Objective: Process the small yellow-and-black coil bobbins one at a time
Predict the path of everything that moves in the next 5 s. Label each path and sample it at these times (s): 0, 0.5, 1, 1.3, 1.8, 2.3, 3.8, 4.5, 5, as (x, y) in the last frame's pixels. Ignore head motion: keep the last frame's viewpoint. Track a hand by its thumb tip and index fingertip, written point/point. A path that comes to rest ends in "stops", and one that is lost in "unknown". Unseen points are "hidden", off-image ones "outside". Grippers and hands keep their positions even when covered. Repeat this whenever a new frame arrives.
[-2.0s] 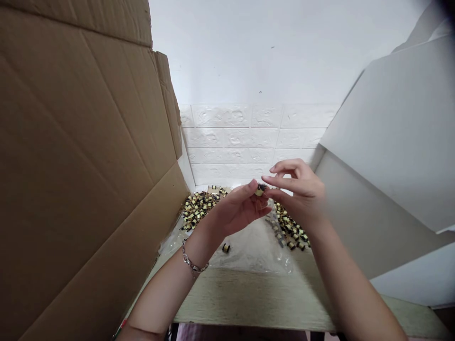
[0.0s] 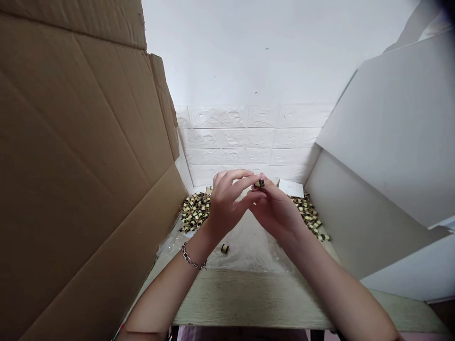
small yellow-and-black coil bobbin: (259, 184) (253, 182) stops
left hand: (263, 195)/(263, 177) (258, 189)/(257, 178) (255, 190)/(256, 178) (255, 189)/(256, 178) (254, 189)/(254, 179) (252, 186)/(250, 178) (255, 185)/(251, 178) stops
right hand: (261, 174)/(258, 180) (263, 171)/(250, 174) (263, 181)/(258, 180) (260, 183)/(258, 186) (265, 181)/(265, 186) (266, 180)/(267, 186) (260, 176)/(260, 185) (265, 174)/(265, 186) (263, 175)/(260, 181)

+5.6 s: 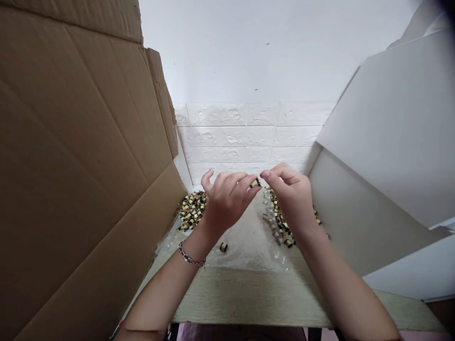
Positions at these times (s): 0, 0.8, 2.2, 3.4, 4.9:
small yellow-and-black coil bobbin: (255, 183) (255, 185) (251, 185) (252, 194) (252, 179)
left hand: (258, 188)/(255, 179) (257, 190)/(253, 184) (251, 181)/(262, 188) (253, 196)/(256, 197) (250, 185)/(250, 176)
right hand: (265, 173)/(265, 184) (260, 175)/(261, 181) (262, 185)/(257, 181) (261, 195)/(256, 196) (254, 185)/(254, 197)

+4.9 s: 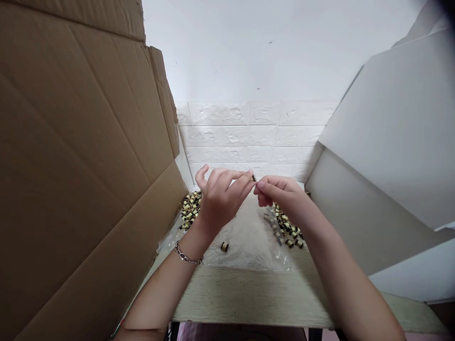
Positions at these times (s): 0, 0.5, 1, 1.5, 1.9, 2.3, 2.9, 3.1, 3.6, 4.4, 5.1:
small yellow-and-black coil bobbin: (254, 178) (253, 180) (260, 188) (259, 191) (259, 191) (256, 185) (255, 185) (255, 186) (255, 186) (256, 187) (251, 178)
left hand: (252, 184)/(252, 175) (257, 184)/(255, 178) (260, 188)/(264, 188) (261, 192)/(267, 190) (261, 192)/(264, 190) (255, 185)/(261, 185) (254, 184)/(262, 187) (257, 186)/(263, 187) (256, 187)/(264, 183) (257, 187)/(265, 184) (257, 186)/(257, 175)
right hand: (256, 184)/(255, 196) (266, 182)/(269, 194) (272, 185)/(276, 195) (269, 183)/(271, 193) (266, 186)/(272, 196) (265, 184)/(269, 194) (263, 185)/(263, 186) (264, 185)/(262, 186) (263, 186)/(261, 187) (264, 187)/(263, 189) (265, 181)/(265, 189)

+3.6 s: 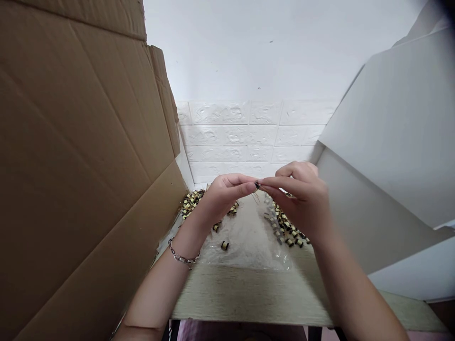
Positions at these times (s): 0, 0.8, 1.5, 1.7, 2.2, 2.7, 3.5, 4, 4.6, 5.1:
small yellow-and-black coil bobbin: (256, 185) (257, 185) (252, 176) (252, 177) (250, 176) (245, 173) (249, 175) (251, 176) (255, 182) (256, 184)
left hand: (257, 185)/(265, 182) (258, 186)/(265, 183) (258, 185)/(258, 174) (257, 184)/(257, 173) (255, 184)/(254, 175) (250, 177)/(248, 169) (254, 180)/(251, 171) (255, 181)/(251, 172) (257, 186)/(254, 178) (257, 186)/(254, 180)
right hand: (264, 185)/(262, 186) (265, 186)/(263, 187) (266, 180)/(266, 188) (266, 178)/(267, 186) (269, 175)/(268, 182) (271, 167)/(263, 169) (260, 175)/(254, 177) (264, 173)/(261, 182) (265, 173)/(268, 185) (264, 174)/(266, 182)

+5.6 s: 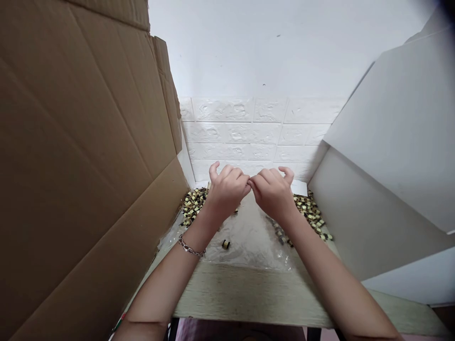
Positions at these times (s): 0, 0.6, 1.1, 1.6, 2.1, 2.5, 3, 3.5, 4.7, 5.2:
left hand: (251, 182)/(246, 185) (256, 178)/(258, 179) (256, 180)/(264, 182) (257, 185)/(258, 185) (255, 188)/(257, 188) (258, 187)/(258, 181) (254, 180)/(255, 174) (252, 180)/(256, 173) (261, 182)/(259, 174) (258, 177)/(258, 171)
right hand: (255, 180)/(255, 186) (269, 176)/(266, 180) (263, 181)/(261, 183) (261, 185)/(259, 186) (259, 190)/(258, 190) (263, 186)/(262, 186) (269, 172)/(259, 189) (258, 184)/(261, 202) (268, 183)/(274, 195) (265, 181)/(266, 194)

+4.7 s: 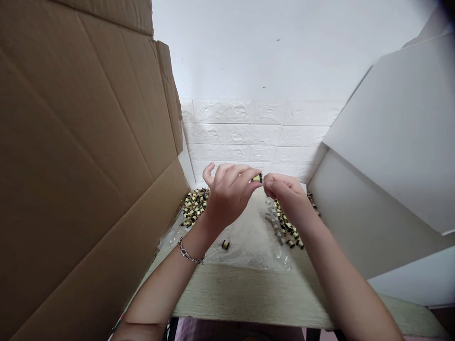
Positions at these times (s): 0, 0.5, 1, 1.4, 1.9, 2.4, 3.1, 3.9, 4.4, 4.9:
small yellow-and-black coil bobbin: (257, 177) (257, 174) (256, 173) (257, 174) (261, 182) (262, 193) (260, 192) (258, 189) (255, 179) (259, 183)
left hand: (261, 183)/(259, 175) (258, 178)/(258, 172) (257, 177)/(256, 169) (258, 177)/(258, 171) (262, 182)/(267, 180) (264, 194)/(268, 192) (263, 192)/(266, 192) (259, 185)/(263, 192) (254, 175)/(260, 180) (259, 181)/(269, 180)
right hand: (267, 184)/(273, 196) (264, 182)/(265, 195) (265, 181)/(265, 192) (264, 180)/(265, 191) (271, 185)/(273, 195) (276, 190)/(276, 198) (269, 189)/(268, 197) (269, 188)/(268, 195) (273, 182)/(273, 189) (267, 184)/(261, 181)

